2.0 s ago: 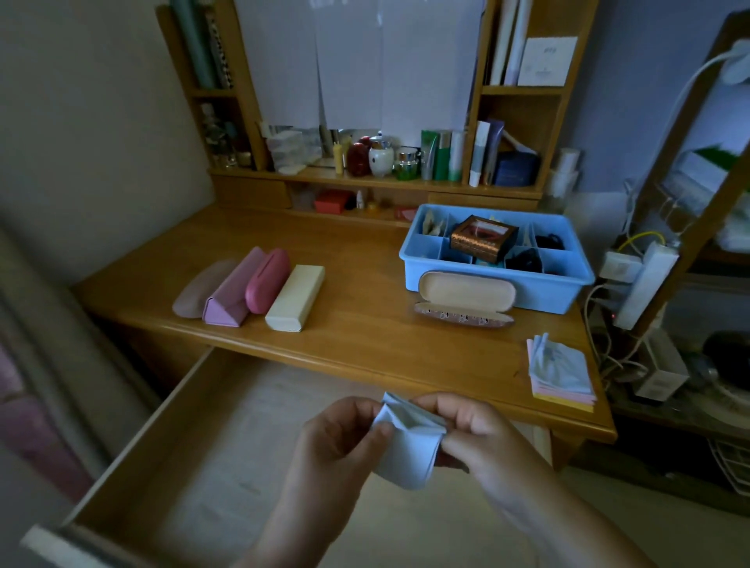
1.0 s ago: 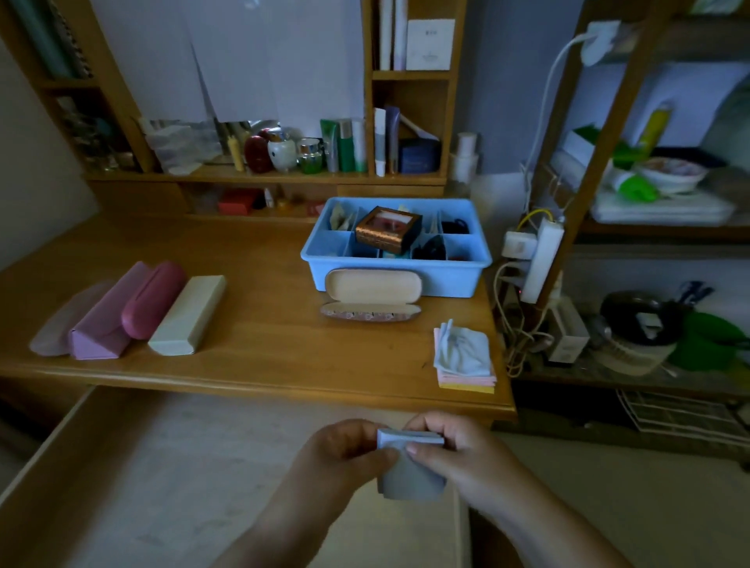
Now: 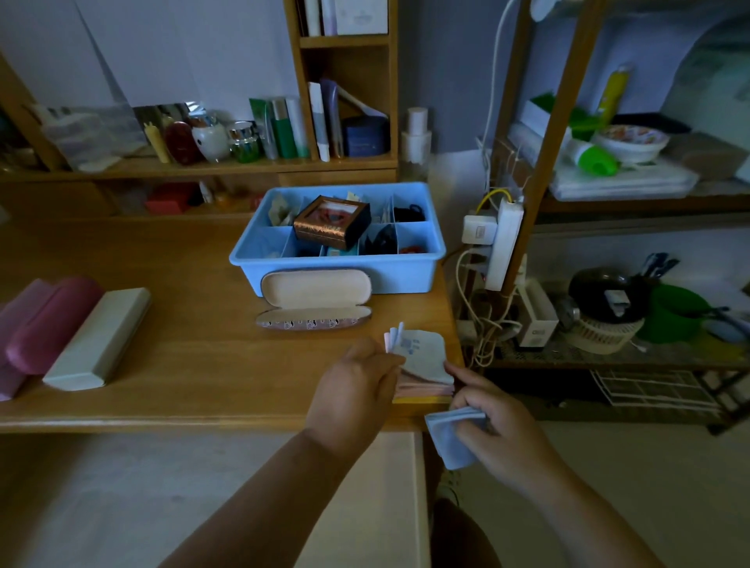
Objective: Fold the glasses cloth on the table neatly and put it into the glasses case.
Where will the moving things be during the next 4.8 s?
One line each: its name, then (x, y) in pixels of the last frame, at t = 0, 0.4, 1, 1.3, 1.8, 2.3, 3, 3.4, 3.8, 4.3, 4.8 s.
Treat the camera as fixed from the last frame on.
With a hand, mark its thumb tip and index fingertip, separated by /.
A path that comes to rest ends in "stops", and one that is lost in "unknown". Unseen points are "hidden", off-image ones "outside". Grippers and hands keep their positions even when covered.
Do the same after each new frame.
light blue glasses cloth: (454, 436) (458, 429) (424, 349) (419, 354) (422, 352) (422, 350) (376, 436) (318, 443) hidden hidden hidden
stack of pastel glasses cloths: (420, 363) (420, 363) (420, 363) (420, 363) (420, 363) (422, 367) (372, 446) (313, 453) (302, 432) (335, 371) (394, 309)
left hand: (396, 370)/(403, 363) (429, 418)/(425, 378) (400, 432)/(418, 404) (407, 399)/(405, 393) (406, 409)/(413, 374) (410, 387)/(407, 377) (360, 442)/(333, 426) (294, 440)/(296, 439) (290, 462)/(281, 456) (300, 440)/(277, 359) (278, 337)/(287, 331)
right hand: (452, 420)/(452, 432) (457, 417)/(452, 425) (432, 348)/(421, 321) (427, 380)/(413, 366) (427, 378)/(411, 379) (422, 409)/(413, 366) (359, 433)/(348, 431) (299, 463)/(293, 440) (299, 440)/(265, 451) (315, 394)/(311, 382) (388, 317)/(383, 292)

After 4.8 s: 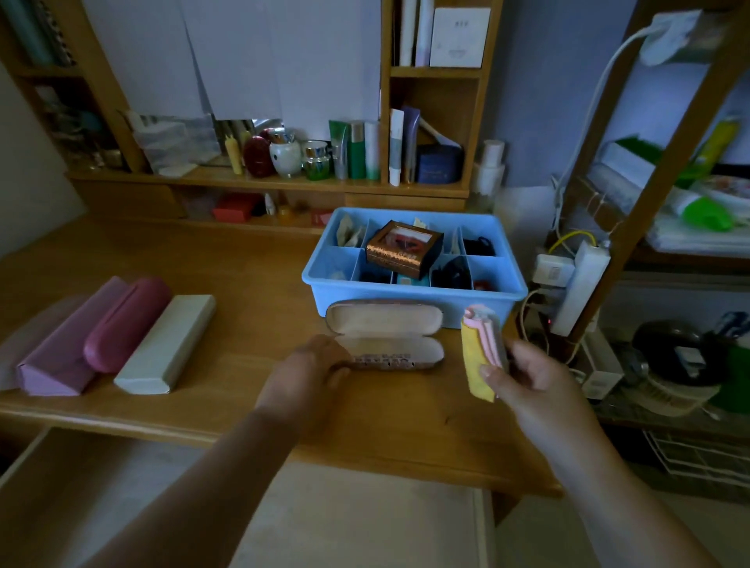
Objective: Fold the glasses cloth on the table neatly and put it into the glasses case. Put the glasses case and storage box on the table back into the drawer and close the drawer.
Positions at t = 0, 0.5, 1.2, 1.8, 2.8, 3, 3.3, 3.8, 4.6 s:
stack of pastel glasses cloths: (483, 353) (427, 367) (429, 406) (376, 397) hidden hidden hidden hidden hidden
brown patterned glasses case: (384, 337) (386, 406) (380, 411) (379, 383) (389, 393) (390, 402) (380, 424) outside outside
left hand: (346, 364)/(354, 358) (328, 433)/(333, 428) (371, 430)/(362, 378) (339, 352)/(365, 350) (364, 405)/(374, 374) (367, 425)/(378, 386) (359, 461)/(361, 400) outside outside
right hand: (477, 361)/(475, 335) (428, 383)/(420, 341) (419, 413)/(423, 409) (386, 403)/(371, 376) (403, 440)/(454, 349) (407, 433)/(434, 355) (415, 410)/(440, 357) (215, 547)/(228, 521) (99, 372)/(155, 321)

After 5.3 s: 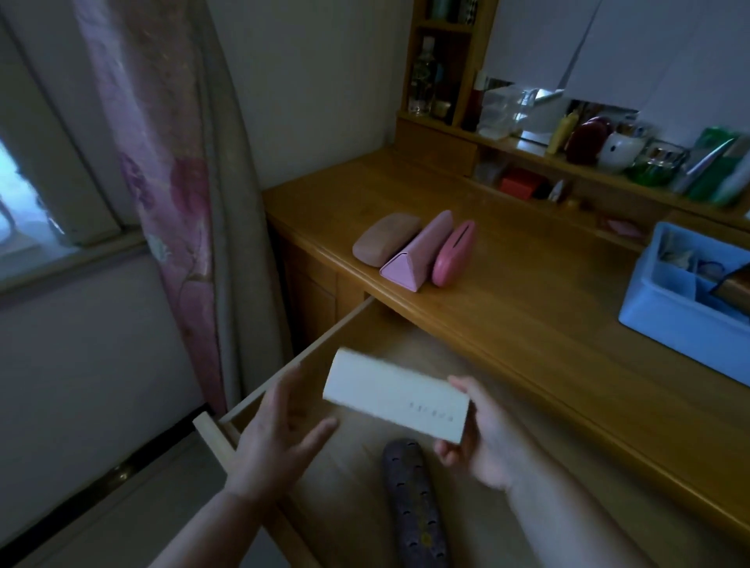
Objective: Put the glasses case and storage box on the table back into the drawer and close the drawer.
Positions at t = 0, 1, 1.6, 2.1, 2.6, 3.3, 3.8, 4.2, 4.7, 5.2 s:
cream rectangular glasses case: (396, 395) (310, 396) stops
bright pink glasses case: (454, 253) (454, 253) (476, 266) (475, 286) (355, 477) (357, 474) (357, 474) (357, 474) (400, 498) (383, 514)
dusty beige-pink glasses case: (386, 239) (386, 239) (386, 239) (386, 239) (386, 239) (386, 239) (381, 240) (395, 364) (400, 393) (346, 412)
left hand: (336, 425)/(307, 370) (303, 424)/(307, 399) (309, 421)/(312, 396) (310, 420)/(310, 394) (302, 423)/(300, 399) (310, 419)/(312, 395) (312, 421)/(312, 395) (333, 429)/(327, 431) (399, 507)/(397, 448) (327, 439)/(324, 420)
right hand: (444, 380)/(414, 409) (340, 372)/(340, 344) (465, 270)/(490, 248) (461, 313)/(486, 265) outside (349, 265)/(351, 231) (372, 253)/(391, 224) (408, 410)/(416, 365) (404, 423)/(411, 379) (343, 431)/(348, 432)

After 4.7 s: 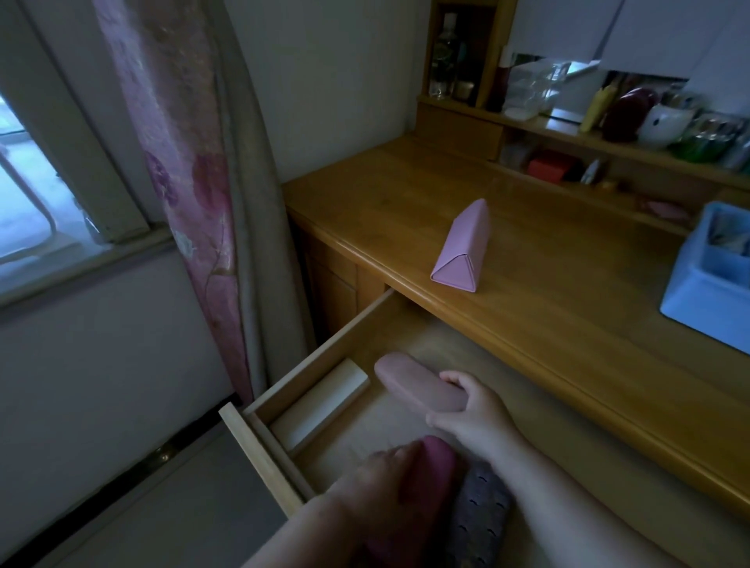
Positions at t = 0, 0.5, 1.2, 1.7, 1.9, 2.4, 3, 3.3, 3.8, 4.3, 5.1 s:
brown patterned glasses case: (477, 520) (477, 520) (477, 520) (477, 520) (477, 520) (477, 520) (467, 534) (444, 465) (345, 412) (354, 413) (354, 413)
bright pink glasses case: (422, 492) (404, 509) (404, 509) (408, 497) (392, 427) (329, 384) stops
dusty beige-pink glasses case: (422, 386) (368, 405) (351, 436) stops
lilac triangular glasses case: (463, 246) (463, 246) (463, 246) (463, 246) (463, 246) (463, 246) (463, 246) (463, 246) (463, 246) (460, 238) (416, 373)
left hand: (421, 501)/(419, 441) (349, 431)/(346, 412) (319, 414)/(321, 412) (309, 405)/(316, 392) (311, 401)/(315, 389) (319, 420)/(336, 398) (320, 427)/(334, 393) (318, 421)/(331, 389) (336, 436)/(346, 385) (335, 437)/(353, 399) (337, 439)/(353, 400)
right hand: (425, 417)/(433, 372) (364, 423)/(369, 424) (432, 368)/(428, 354) (425, 462)/(415, 426) (422, 389)/(418, 372) (359, 372)/(369, 351) (445, 534)/(483, 472) (461, 436)/(474, 424) (358, 380)/(379, 362) (436, 248)/(488, 243) (436, 403)/(439, 364)

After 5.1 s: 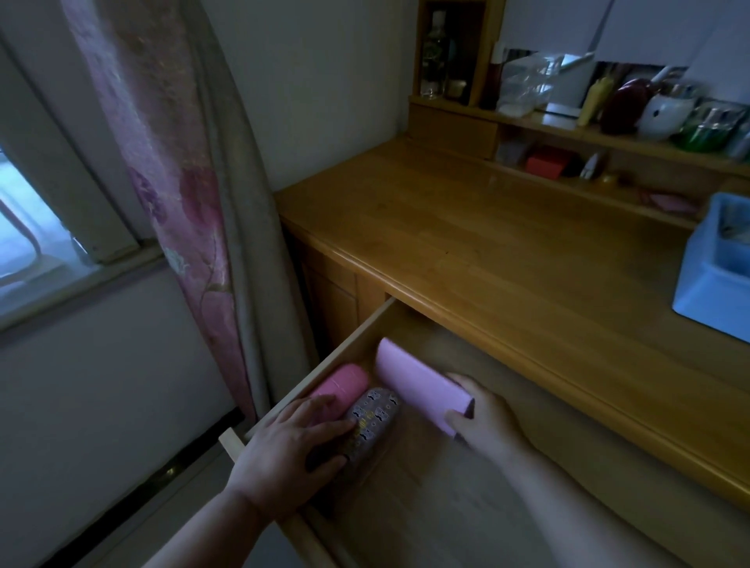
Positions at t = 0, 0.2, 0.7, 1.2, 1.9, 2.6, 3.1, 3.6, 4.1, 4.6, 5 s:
lilac triangular glasses case: (423, 385) (406, 384) (421, 397) stops
blue divided storage box: (716, 267) (716, 267) (716, 267) (724, 297) (743, 382) outside outside outside outside outside outside
left hand: (344, 462)/(359, 418) (344, 465)/(361, 424) (643, 413)/(647, 376) outside outside outside outside outside (624, 320)/(619, 325) (457, 456)/(464, 471) (504, 504)/(497, 506)
right hand: (445, 415)/(446, 373) (419, 424)/(431, 369) outside outside outside outside outside outside outside outside outside

